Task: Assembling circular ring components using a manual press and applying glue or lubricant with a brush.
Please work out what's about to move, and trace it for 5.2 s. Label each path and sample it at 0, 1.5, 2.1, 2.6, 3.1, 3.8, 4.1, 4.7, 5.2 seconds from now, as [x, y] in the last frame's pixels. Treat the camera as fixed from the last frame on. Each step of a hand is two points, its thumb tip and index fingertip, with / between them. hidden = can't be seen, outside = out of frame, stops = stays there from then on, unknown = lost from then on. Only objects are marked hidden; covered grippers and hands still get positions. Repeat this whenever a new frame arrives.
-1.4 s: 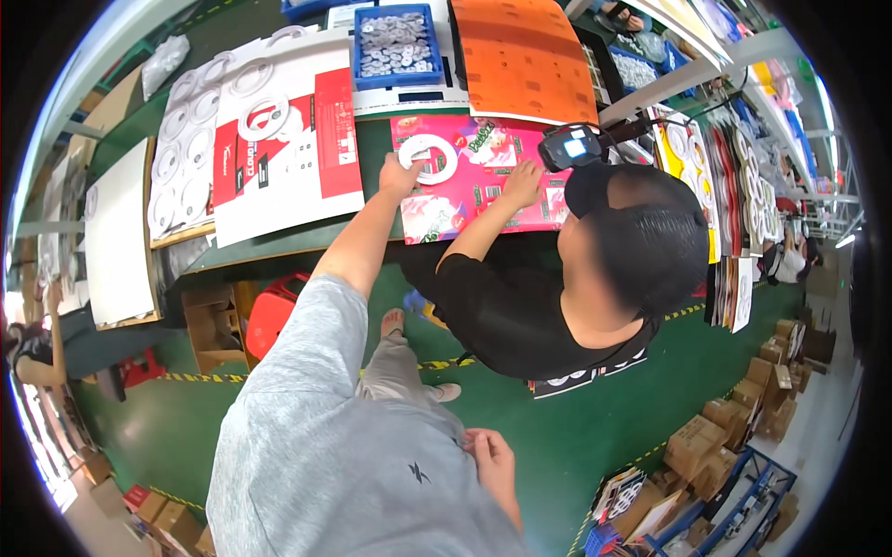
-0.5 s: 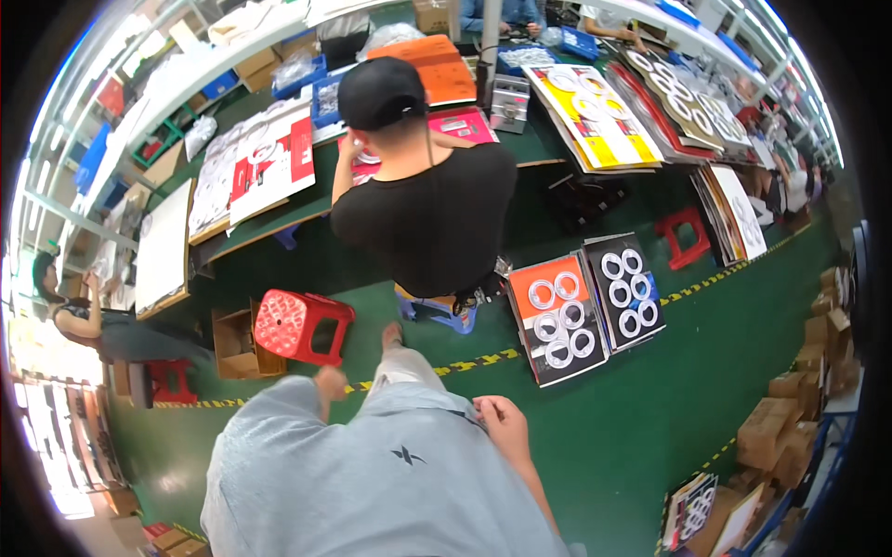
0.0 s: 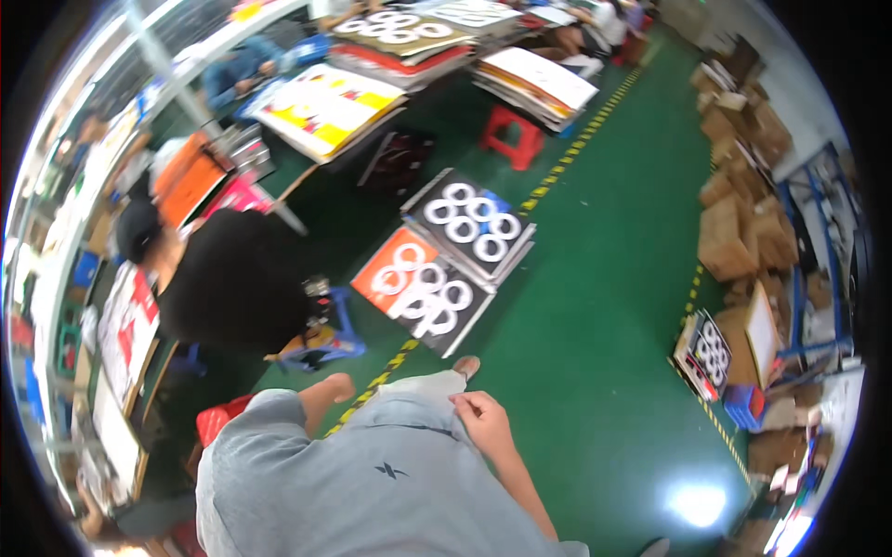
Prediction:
white plastic ring with gear: hidden hidden [560, 88] [560, 88] [554, 98] [549, 43] [535, 22] stops
left hand: [343, 401]/[340, 401] [539, 269]/[534, 270] [632, 125]/[626, 129] [625, 96]/[622, 98] [569, 111]/[563, 108] [565, 46]/[558, 46] [532, 23]/[525, 21] [535, 31]/[529, 27] [535, 24]/[529, 22]
right hand: [460, 399]/[455, 399] [660, 220]/[658, 224] [678, 174]/[674, 180] [669, 119]/[664, 123] [611, 60]/[610, 62] [547, 39]/[550, 48] [534, 23]/[535, 27] stops

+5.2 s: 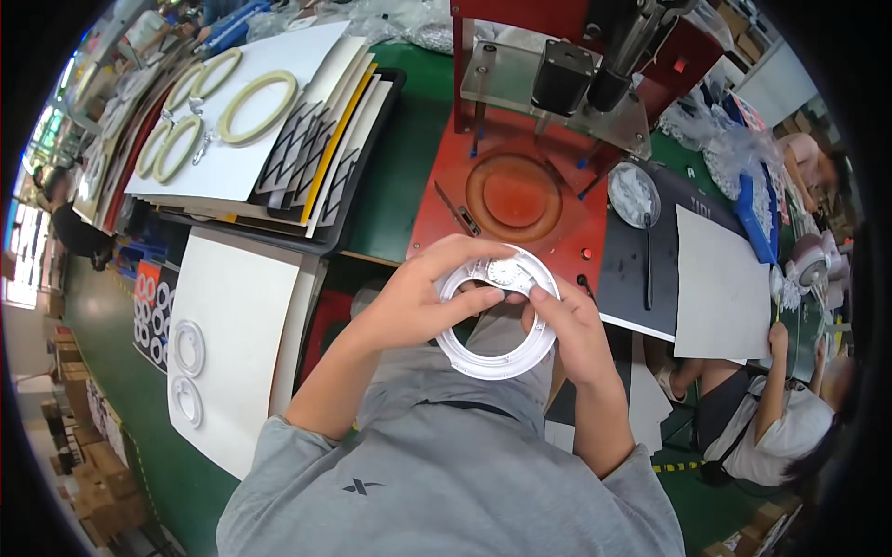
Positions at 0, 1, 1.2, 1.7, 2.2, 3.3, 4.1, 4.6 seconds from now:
white plastic ring with gear: [496, 312] [500, 296] [502, 295] [500, 290] [558, 217] [507, 192] stops
white plastic ring with gear: [188, 347] [188, 347] [188, 347] [188, 347] [188, 347] [250, 309] [429, 283] [431, 284]
left hand: [492, 292]/[506, 260] [495, 266]/[516, 244] [501, 263]/[520, 239] [492, 255]/[510, 225] [356, 270]/[369, 252] [230, 323]/[226, 298] [428, 272]/[417, 252] [426, 272]/[420, 251]
right hand: [535, 289]/[512, 295] [542, 272]/[520, 280] [548, 268]/[525, 276] [545, 256]/[524, 265] [599, 200]/[577, 205] [539, 233]/[543, 214] [471, 288]/[452, 278] [498, 257]/[464, 261]

